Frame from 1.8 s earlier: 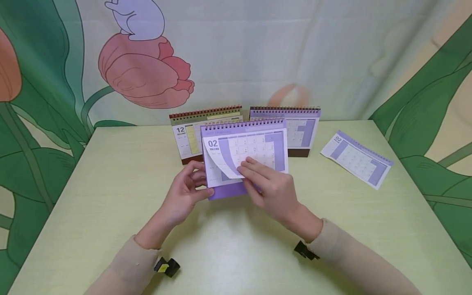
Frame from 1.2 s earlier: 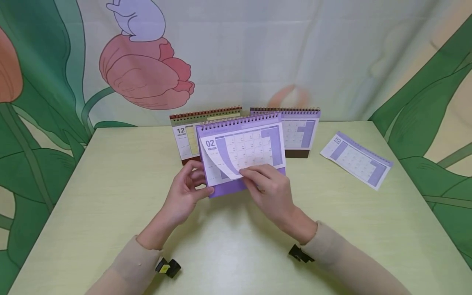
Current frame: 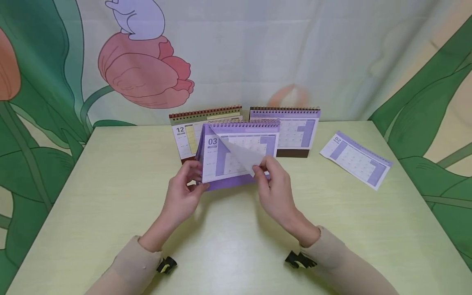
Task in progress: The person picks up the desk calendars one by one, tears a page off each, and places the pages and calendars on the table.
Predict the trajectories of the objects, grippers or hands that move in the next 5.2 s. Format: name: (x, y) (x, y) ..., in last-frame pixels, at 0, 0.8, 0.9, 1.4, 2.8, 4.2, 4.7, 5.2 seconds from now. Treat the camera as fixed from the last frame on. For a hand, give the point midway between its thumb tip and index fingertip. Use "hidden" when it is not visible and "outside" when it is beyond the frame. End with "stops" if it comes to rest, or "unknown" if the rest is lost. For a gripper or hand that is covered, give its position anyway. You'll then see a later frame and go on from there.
purple February calendar page: (248, 150) (248, 150) (248, 151) (249, 154) (255, 153) (268, 149) (272, 149) (301, 132)
right hand: (248, 168) (248, 169) (246, 169) (243, 166) (258, 146) (271, 140) (273, 139) (306, 125)

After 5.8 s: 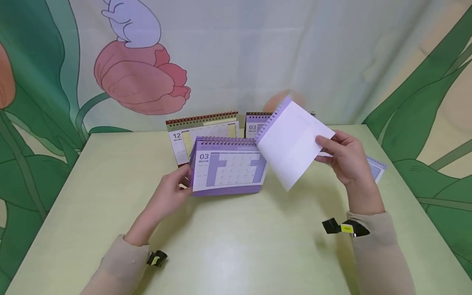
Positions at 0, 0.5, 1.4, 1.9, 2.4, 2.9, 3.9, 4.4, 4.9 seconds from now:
purple desk calendar with purple base: (229, 166) (228, 166) (224, 168) (227, 173) (227, 174) (190, 172) (188, 164) (187, 164) (184, 164)
purple February calendar page: (294, 142) (293, 144) (313, 142) (325, 141) (325, 144) (365, 143) (361, 139) (377, 134) (377, 135)
left hand: (193, 181) (191, 181) (187, 183) (185, 187) (186, 189) (161, 192) (159, 185) stops

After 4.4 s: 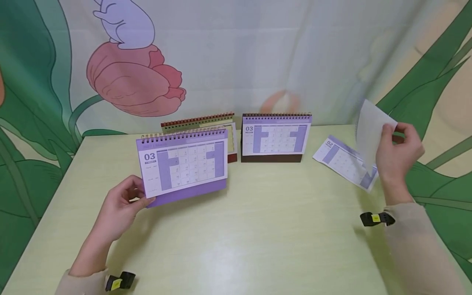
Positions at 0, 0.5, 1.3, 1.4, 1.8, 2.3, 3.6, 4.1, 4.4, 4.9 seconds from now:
purple desk calendar with purple base: (184, 166) (180, 166) (179, 165) (179, 165) (182, 168) (192, 171) (199, 172) stops
purple February calendar page: (373, 134) (373, 135) (361, 140) (359, 141) (363, 151) (358, 156) (355, 158) (352, 160) (350, 161) (347, 162)
left hand: (156, 188) (154, 188) (152, 189) (152, 189) (155, 190) (163, 192) (169, 192) stops
right hand: (366, 127) (362, 126) (334, 134) (331, 135) (324, 141) (318, 146) (315, 148) (311, 151) (309, 153) (307, 157)

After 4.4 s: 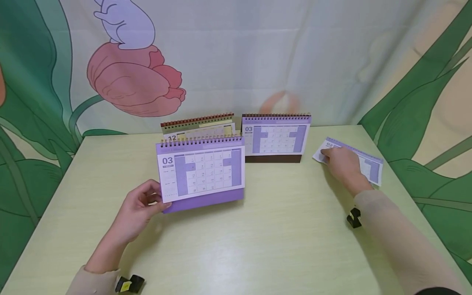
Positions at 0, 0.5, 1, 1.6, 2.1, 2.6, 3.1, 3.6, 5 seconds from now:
purple desk calendar with purple base: (202, 174) (202, 174) (198, 172) (177, 169) (153, 168) (121, 167) (108, 165) (114, 163) hidden
left hand: (171, 193) (172, 193) (168, 193) (151, 192) (132, 193) (108, 196) (99, 193) (101, 184) unknown
right hand: (309, 153) (306, 157) (307, 156) (305, 159) (300, 165) (297, 166) stops

